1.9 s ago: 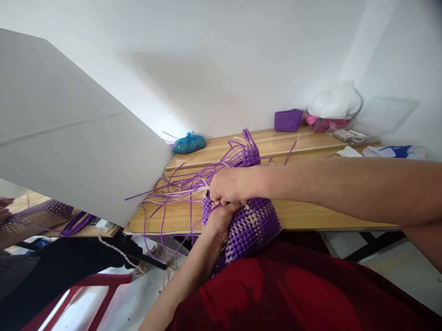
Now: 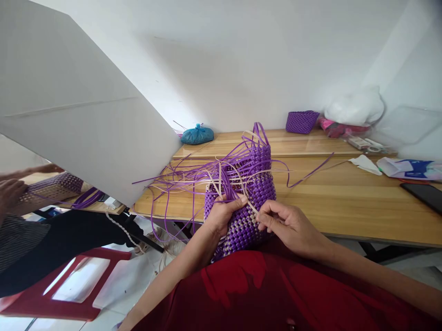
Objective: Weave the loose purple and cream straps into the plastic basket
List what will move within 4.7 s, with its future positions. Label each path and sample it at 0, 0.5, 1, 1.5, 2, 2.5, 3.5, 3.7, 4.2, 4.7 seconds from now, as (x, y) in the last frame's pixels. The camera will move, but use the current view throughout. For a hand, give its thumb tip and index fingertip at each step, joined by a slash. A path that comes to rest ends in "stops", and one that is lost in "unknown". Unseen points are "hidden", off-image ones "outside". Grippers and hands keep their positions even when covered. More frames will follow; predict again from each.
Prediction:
half-woven purple and cream basket with loose straps: (242, 204) (241, 205) (240, 203) (241, 204) (241, 209) (242, 204) (244, 202) (251, 200) (252, 206) (252, 202)
left hand: (247, 196)/(244, 196) (244, 192)/(242, 192) (244, 195)/(243, 194) (249, 200)/(244, 200) (249, 200)/(245, 196) (243, 194)/(241, 195) (250, 184)/(247, 181) (252, 179)/(250, 176) (254, 198)/(252, 179) (249, 188)/(244, 184)
right hand: (259, 214)/(262, 224) (255, 217)/(262, 226) (257, 210)/(261, 220) (256, 215)/(261, 224) (239, 190)/(242, 195) (239, 111)/(246, 116) (242, 167)/(245, 173) (248, 156)/(251, 162) (241, 183)/(242, 185) (285, 144)/(290, 156)

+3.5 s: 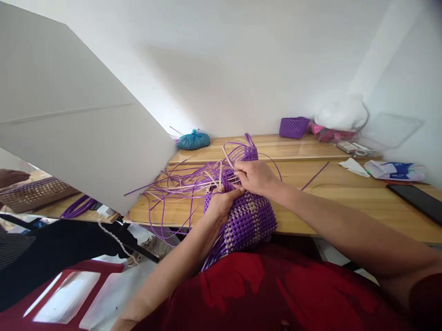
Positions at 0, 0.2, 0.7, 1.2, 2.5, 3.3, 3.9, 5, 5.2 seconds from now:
left hand: (247, 191)/(244, 188) (249, 186)/(247, 184) (251, 206)/(249, 187) (246, 195)/(241, 191) (242, 192)/(240, 189) (247, 195)/(245, 196) (250, 195)/(246, 193) (247, 199)/(241, 198) (246, 198)/(240, 196)
right hand: (240, 174)/(243, 181) (245, 164)/(248, 169) (239, 191)/(239, 192) (279, 152)/(285, 163) (243, 178)/(231, 181) (243, 204)/(225, 183) (270, 207)/(265, 212) (238, 182)/(241, 186) (249, 188)/(253, 193)

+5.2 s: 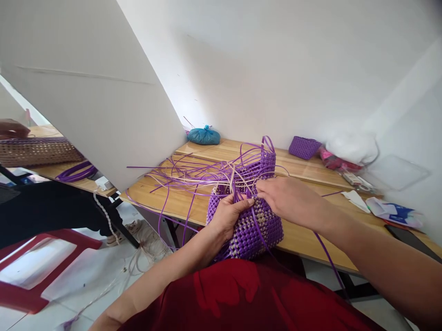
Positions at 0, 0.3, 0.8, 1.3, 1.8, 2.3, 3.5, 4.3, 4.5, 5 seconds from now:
right hand: (261, 193)/(263, 198) (266, 194)/(264, 200) (260, 193)/(264, 199) (262, 194)/(269, 201) (265, 218)/(272, 220) (282, 225)/(270, 218) (265, 189)/(265, 191) (259, 192)/(258, 192) (260, 192)/(252, 190) (245, 195)/(247, 200)

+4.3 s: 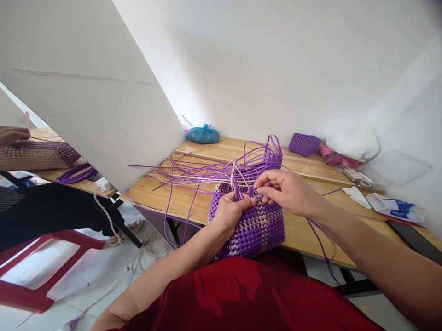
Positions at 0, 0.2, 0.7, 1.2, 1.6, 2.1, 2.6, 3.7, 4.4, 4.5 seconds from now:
left hand: (259, 200)/(250, 201) (260, 200)/(250, 201) (258, 200)/(252, 200) (258, 201)/(248, 203) (260, 203)/(254, 196) (260, 206)/(252, 196) (253, 201)/(250, 196) (255, 207)/(250, 207) (250, 203)/(247, 206) (250, 202)/(249, 207)
right hand: (258, 190)/(257, 191) (259, 191)/(252, 189) (244, 194)/(246, 199) outside (250, 197)/(248, 201) (240, 199)/(237, 202) (239, 199)/(238, 203) (266, 216)/(269, 222) (266, 232)/(271, 239) (266, 236)/(268, 240)

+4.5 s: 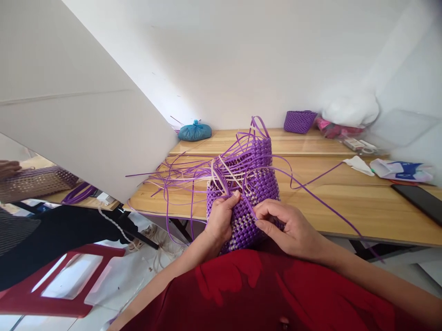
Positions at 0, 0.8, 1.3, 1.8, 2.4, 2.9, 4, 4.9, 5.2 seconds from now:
right hand: (260, 222)/(262, 226) (248, 184)/(243, 186) (273, 119)/(277, 121) (250, 171)/(238, 164) (246, 172)/(252, 176) (232, 189)/(233, 186) (241, 185)/(229, 182) (247, 181)/(235, 170) (248, 193)/(236, 177)

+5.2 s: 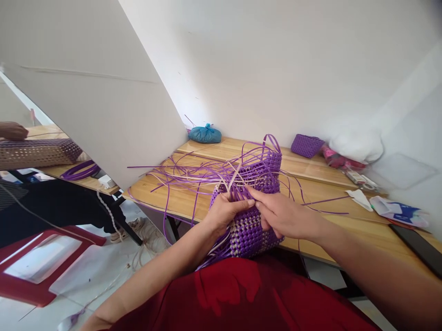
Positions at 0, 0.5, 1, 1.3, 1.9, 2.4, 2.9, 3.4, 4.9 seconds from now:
right hand: (258, 205)/(246, 186) (276, 214)/(264, 205) (251, 187)/(237, 186) (260, 197)/(262, 205) (257, 193)/(254, 198) (258, 197)/(260, 207) (261, 205)/(272, 215) (261, 232)/(265, 238) (269, 200)/(269, 203)

